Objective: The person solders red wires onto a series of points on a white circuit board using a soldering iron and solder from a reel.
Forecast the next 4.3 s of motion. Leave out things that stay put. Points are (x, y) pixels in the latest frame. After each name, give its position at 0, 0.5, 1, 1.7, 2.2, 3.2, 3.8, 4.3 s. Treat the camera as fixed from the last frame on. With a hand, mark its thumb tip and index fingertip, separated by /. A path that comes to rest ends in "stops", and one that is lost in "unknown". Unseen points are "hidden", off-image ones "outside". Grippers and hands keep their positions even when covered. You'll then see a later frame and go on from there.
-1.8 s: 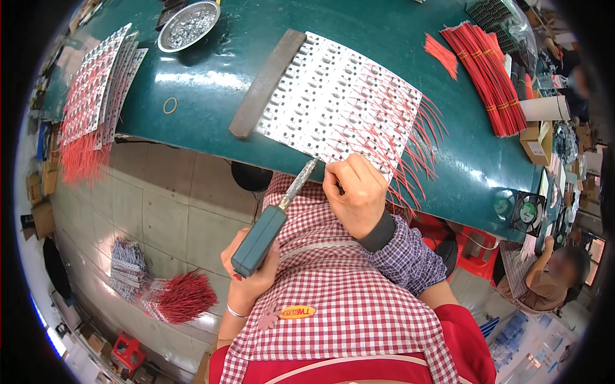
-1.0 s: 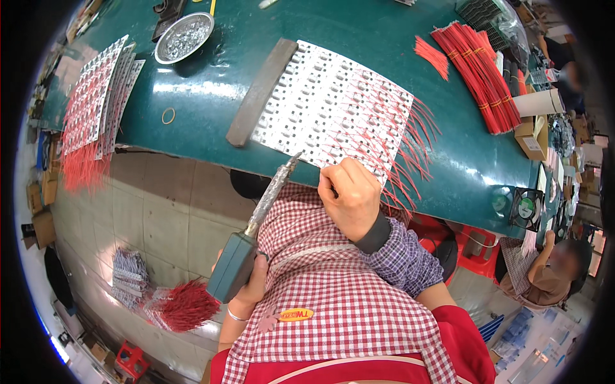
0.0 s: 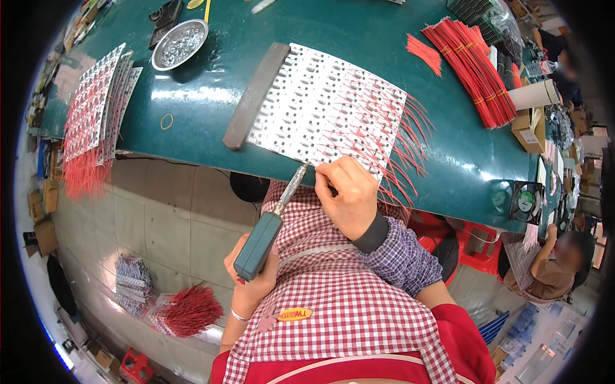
dark green soldering gun: (264, 234) (260, 238) (207, 206) (132, 88) (174, 157) (184, 195) (181, 165) (186, 155)
single short red wire: (315, 167) (329, 173) (342, 180) hidden hidden hidden hidden hidden
left hand: (272, 250)/(267, 244) (269, 253)/(263, 244) (224, 221)/(212, 205) (147, 105)/(135, 103) (205, 160)/(189, 150) (216, 192)/(200, 185) (211, 175)/(190, 159) (217, 168)/(192, 149)

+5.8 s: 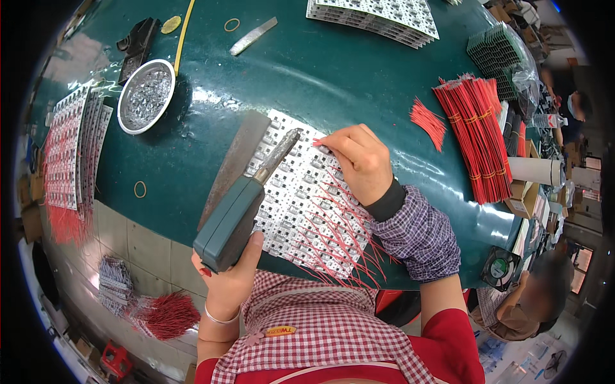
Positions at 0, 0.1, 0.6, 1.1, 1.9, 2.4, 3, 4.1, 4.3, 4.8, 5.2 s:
dark green soldering gun: (240, 209) (246, 207) (255, 201) (249, 206) (257, 202) (244, 208) (244, 210) (240, 212) (246, 209) (254, 205) (235, 218)
small bunch of short red wires: (319, 143) (318, 144) (319, 144) (318, 144) (318, 145) (322, 150) (328, 159) (320, 156) (316, 153) stops
left hand: (253, 237)/(237, 214) (259, 234)/(245, 211) (267, 226)/(256, 213) (264, 230)/(255, 221) (265, 226)/(257, 217) (262, 231)/(250, 220) (259, 234)/(247, 223) (258, 237)/(242, 227) (258, 233)/(243, 220) (260, 228)/(251, 218) (251, 237)/(241, 227)

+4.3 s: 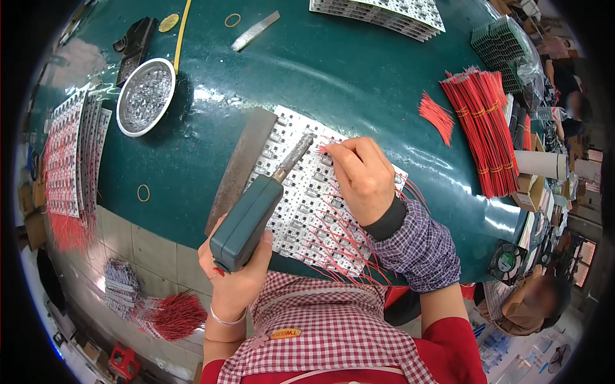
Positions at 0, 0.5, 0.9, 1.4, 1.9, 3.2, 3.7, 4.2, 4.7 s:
dark green soldering gun: (255, 209) (263, 205) (243, 219) (247, 213) (252, 214) (249, 225) (252, 222) (260, 220) (250, 222)
left hand: (268, 233)/(252, 221) (270, 228)/(260, 219) (260, 238)/(250, 228) (263, 236)/(251, 226) (267, 237)/(254, 229) (262, 246)/(254, 235) (263, 244)/(254, 235) (266, 242)/(258, 233) (260, 246)/(252, 237)

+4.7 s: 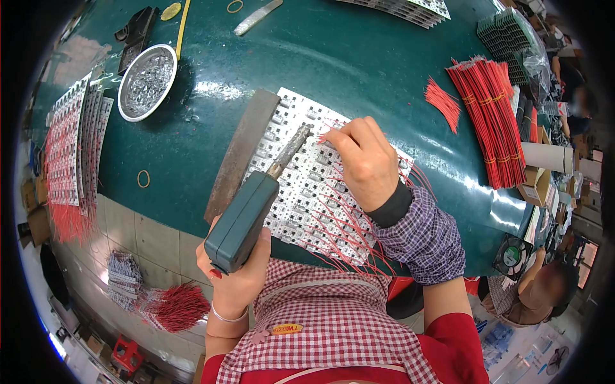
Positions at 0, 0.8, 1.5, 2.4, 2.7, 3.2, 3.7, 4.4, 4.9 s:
dark green soldering gun: (250, 207) (259, 209) (246, 216) (254, 221) (258, 222) (242, 230) (243, 225) (248, 225) (253, 225)
small bunch of short red wires: (323, 138) (318, 147) (317, 147) (317, 151) (317, 152) (317, 151) (315, 154) (312, 160) (312, 161)
left hand: (261, 232)/(253, 222) (265, 232)/(257, 225) (260, 239)/(250, 226) (259, 243)/(252, 236) (261, 243)/(254, 238) (254, 248)/(245, 236) (256, 246)/(245, 236) (257, 246)/(247, 239) (259, 246)/(252, 240)
right hand: (344, 147)/(330, 135) (330, 156)/(324, 147) (331, 154)/(324, 148) (333, 158)/(327, 151) (332, 157)/(326, 152) (332, 157)/(325, 150) (327, 168)/(318, 158) (325, 171)/(316, 163) (325, 172)/(317, 164)

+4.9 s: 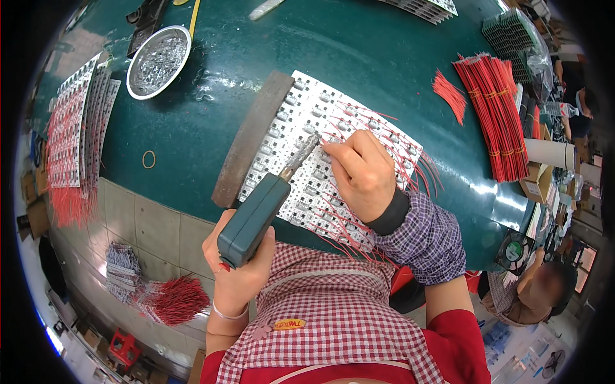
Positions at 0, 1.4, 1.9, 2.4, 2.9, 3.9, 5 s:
dark green soldering gun: (262, 206) (264, 205) (262, 204) (255, 207) (254, 208) (256, 213) (245, 218)
left hand: (267, 229)/(261, 222) (269, 228)/(263, 220) (268, 228)/(262, 220) (265, 229)/(257, 221) (265, 231)/(255, 222) (264, 237)/(255, 227) (256, 240)/(248, 229)
right hand: (337, 156)/(330, 148) (339, 152)/(332, 145) (341, 149)/(333, 143) (341, 148)/(333, 143) (351, 156)/(346, 151) (339, 150)/(334, 146) (337, 162)/(337, 157)

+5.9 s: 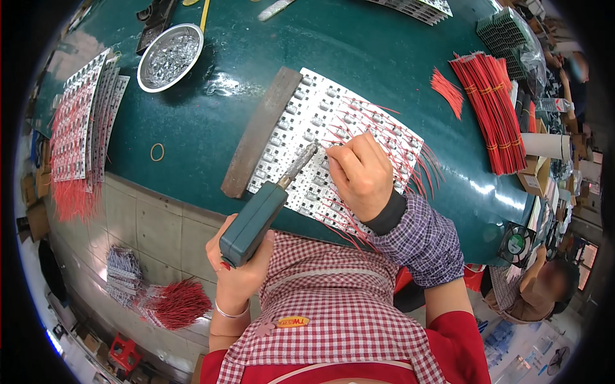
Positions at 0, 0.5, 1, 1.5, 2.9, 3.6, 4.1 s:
dark green soldering gun: (260, 213) (250, 215) (259, 212) (248, 216) (219, 209) (240, 229) (254, 228)
small bunch of short red wires: hidden hidden hidden hidden (438, 85) (328, 159) (327, 156)
left hand: (268, 233)/(260, 225) (263, 236)/(253, 222) (266, 231)/(260, 222) (262, 232)/(255, 222) (234, 224)/(221, 210) (258, 247)/(245, 233) (266, 245)/(257, 234)
right hand: (335, 157)/(335, 154) (335, 156)/(333, 152) (335, 161)/(326, 152) (337, 160)/(326, 152) (442, 90)/(445, 88) (342, 167)/(336, 160) (342, 166)/(335, 158)

